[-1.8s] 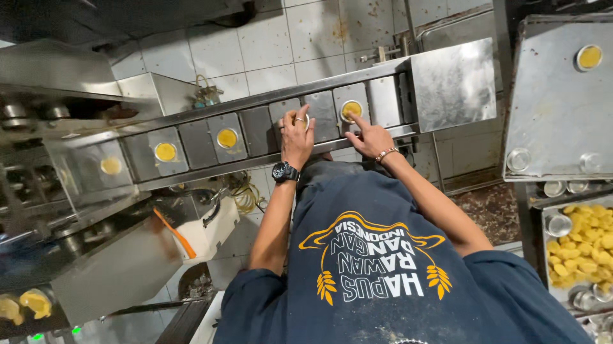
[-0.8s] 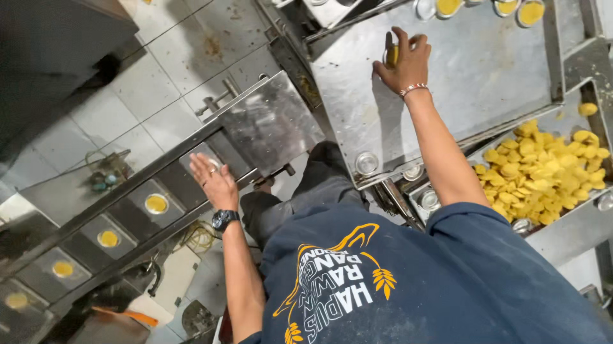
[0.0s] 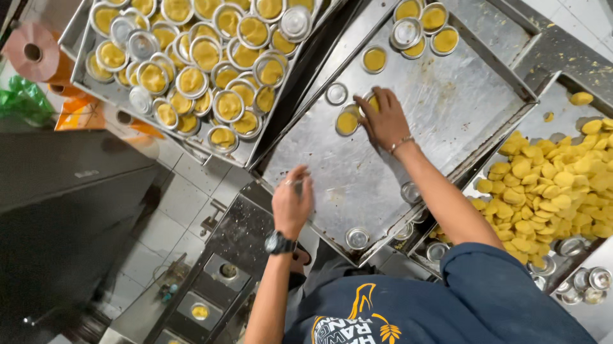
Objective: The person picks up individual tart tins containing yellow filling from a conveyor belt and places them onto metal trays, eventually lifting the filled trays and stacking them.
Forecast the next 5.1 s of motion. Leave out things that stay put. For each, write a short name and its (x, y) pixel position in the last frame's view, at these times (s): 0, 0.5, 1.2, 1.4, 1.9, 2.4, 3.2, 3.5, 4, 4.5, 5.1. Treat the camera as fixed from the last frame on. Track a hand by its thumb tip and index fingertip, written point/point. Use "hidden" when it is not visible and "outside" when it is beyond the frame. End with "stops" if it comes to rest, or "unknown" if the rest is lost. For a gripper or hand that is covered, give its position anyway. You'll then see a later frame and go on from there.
tall stack of filled tart tins: hidden (426, 16) (409, 89) (414, 85) (399, 75) (417, 83) (413, 131) (439, 105) (413, 171) (314, 234) outside
short stack of filled tart tins: hidden hidden (349, 128) (337, 134) (335, 134) (370, 71) (377, 67) (360, 129) (369, 89) (268, 251) outside
filled tart tin: (348, 122) (338, 154) hidden hidden hidden hidden hidden hidden hidden hidden hidden
filled tart tin: (444, 40) (444, 40) (444, 40) (444, 40) (444, 40) (444, 40) (439, 111) hidden hidden hidden hidden
filled tart tin: hidden hidden (388, 89) (381, 105) (381, 105) hidden hidden hidden hidden hidden hidden
left hand: (311, 184)/(307, 172) (339, 109)/(339, 87) (358, 146)/(358, 125) (348, 150)/(345, 126) (347, 140)/(346, 131) (376, 87)/(384, 68) (386, 84)/(391, 61) (357, 147)/(371, 127) (397, 85)/(383, 80) (290, 255)/(273, 239) outside
right hand: (354, 120)/(354, 97) (403, 40)/(420, 20) (395, 96)/(396, 90) (390, 93)/(408, 76) (393, 86)/(398, 62) (407, 97)/(408, 75) (406, 147)/(404, 126) (420, 125)/(426, 95) (422, 157)/(417, 142) (317, 231)/(302, 212) outside

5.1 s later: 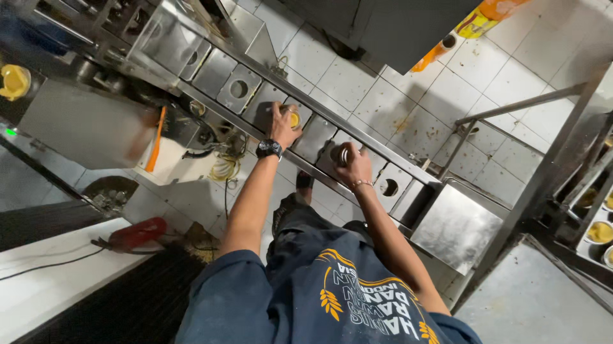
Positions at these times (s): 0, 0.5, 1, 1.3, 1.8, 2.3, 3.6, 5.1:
tall stack of filled tart tins: (342, 155) (354, 140) (343, 161) (352, 158) (360, 157) (375, 171) (374, 174) (384, 180)
short stack of filled tart tins: (291, 119) (266, 94) (292, 136) (277, 126) (302, 136) (266, 108) (290, 129) (321, 146)
left hand: (307, 126)/(298, 107) (278, 103)/(275, 83) (294, 147)/(305, 134) (282, 136)/(294, 123) (301, 148)/(317, 132) (269, 116)/(274, 91) (292, 141)/(302, 117) (319, 155)/(337, 141)
right hand: (329, 168)/(341, 147) (337, 148)/(354, 133) (333, 178)/(341, 146) (335, 166)/(350, 147) (345, 161)/(362, 150) (361, 176)/(375, 164) (360, 179)/(380, 161) (369, 178)/(387, 167)

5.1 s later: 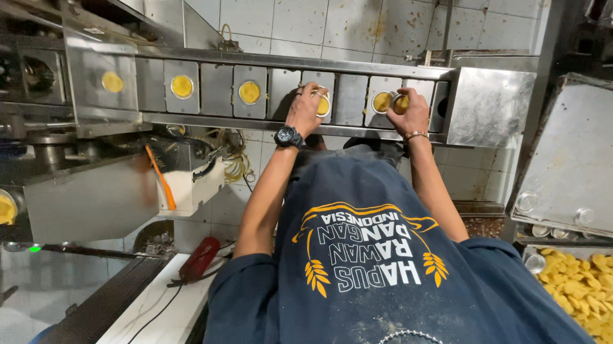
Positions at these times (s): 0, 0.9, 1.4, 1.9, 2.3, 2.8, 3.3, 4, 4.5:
tall stack of filled tart tins: (400, 103) (400, 103) (422, 106) (411, 104) (389, 104) (342, 128) (408, 104) (356, 98) (356, 123)
short stack of filled tart tins: (320, 104) (332, 102) (304, 101) (338, 104) (317, 105) (323, 114) (304, 109) (300, 109) (326, 114)
left hand: (323, 115)/(333, 91) (332, 117)/(346, 90) (307, 115)/(317, 87) (343, 120)/(348, 92) (325, 120)/(325, 93) (351, 115)/(333, 103) (330, 104)/(310, 106) (325, 101)/(303, 105) (360, 111)/(335, 104)
right hand: (384, 110)/(397, 89) (381, 116)/(408, 92) (405, 116)/(432, 94) (396, 112)/(416, 93) (377, 117)/(404, 93) (339, 136)/(335, 122) (412, 104)/(420, 96) (345, 118)/(357, 89) (354, 130)/(354, 124)

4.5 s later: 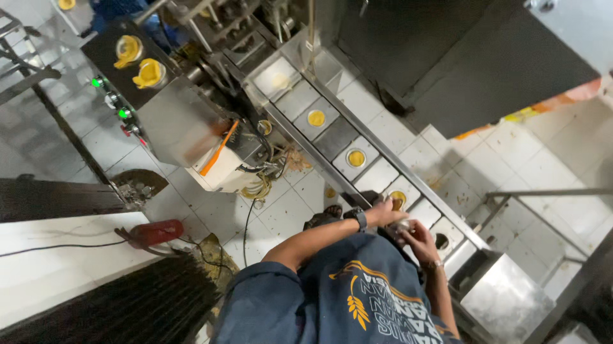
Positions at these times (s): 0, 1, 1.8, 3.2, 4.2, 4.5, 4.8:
tall stack of filled tart tins: (403, 227) (455, 250) hidden hidden hidden hidden hidden
short stack of filled tart tins: (388, 204) (417, 206) (391, 184) hidden hidden hidden hidden
metal tart tin: outside outside outside outside (582, 341) (597, 282) outside
left hand: (419, 221)/(397, 203) (426, 222)/(427, 197) (403, 212)/(404, 191) (454, 239)/(458, 219) (431, 235)/(444, 214) (430, 244)/(457, 220) (449, 257)/(473, 249)
right hand: (398, 231)/(402, 227) (430, 249)/(457, 243) (541, 308)/(545, 307) outside outside (447, 261)/(462, 251) outside

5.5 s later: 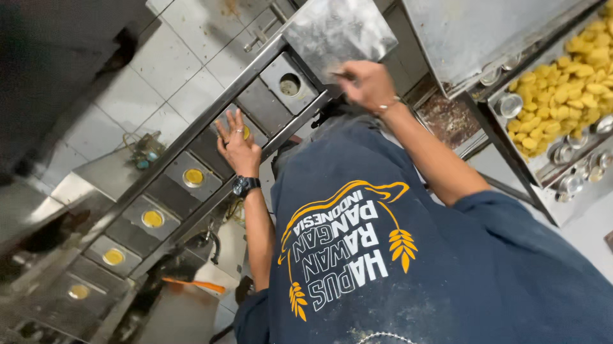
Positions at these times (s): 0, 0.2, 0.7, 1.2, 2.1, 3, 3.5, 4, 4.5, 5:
metal tray heaped with filled tart tins: hidden hidden outside outside outside (516, 0) outside stops
empty metal tart tin: (337, 73) (320, 60) (502, 3) (502, 3) (502, 3) hidden hidden hidden hidden hidden
left hand: (250, 135)/(237, 103) (248, 144)/(230, 112) (260, 67)/(257, 56) outside outside (418, 29)/(399, 26) (443, 40)/outside (427, 47)/outside (448, 26)/outside (415, 1)/outside
right hand: (337, 82)/(343, 85) (320, 66)/(317, 61) outside outside outside (533, 35)/(570, 14) (517, 7)/outside outside outside outside

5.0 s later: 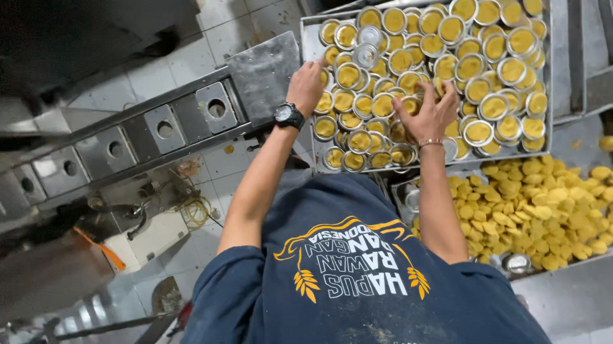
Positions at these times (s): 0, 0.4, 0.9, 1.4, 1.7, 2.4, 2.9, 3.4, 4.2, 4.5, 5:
left hand: (315, 77)/(331, 59) (349, 144)/(335, 89) (335, 141)/(339, 114) (339, 143)/(340, 119) (337, 139)/(345, 118) (337, 132)/(343, 117) (334, 123)/(342, 110) (336, 109)/(338, 91) (382, 131)/(378, 106) (376, 174)/(384, 121) (367, 141)/(376, 119)
right hand: (395, 100)/(418, 88) (371, 111)/(405, 69) (374, 103)/(397, 74) (382, 93)/(415, 73) (390, 95)/(420, 86) (395, 98)/(423, 88) (392, 109)/(427, 94) (398, 104)/(429, 85) (425, 112)/(422, 111) (427, 106)/(407, 113) (418, 119)/(421, 115)

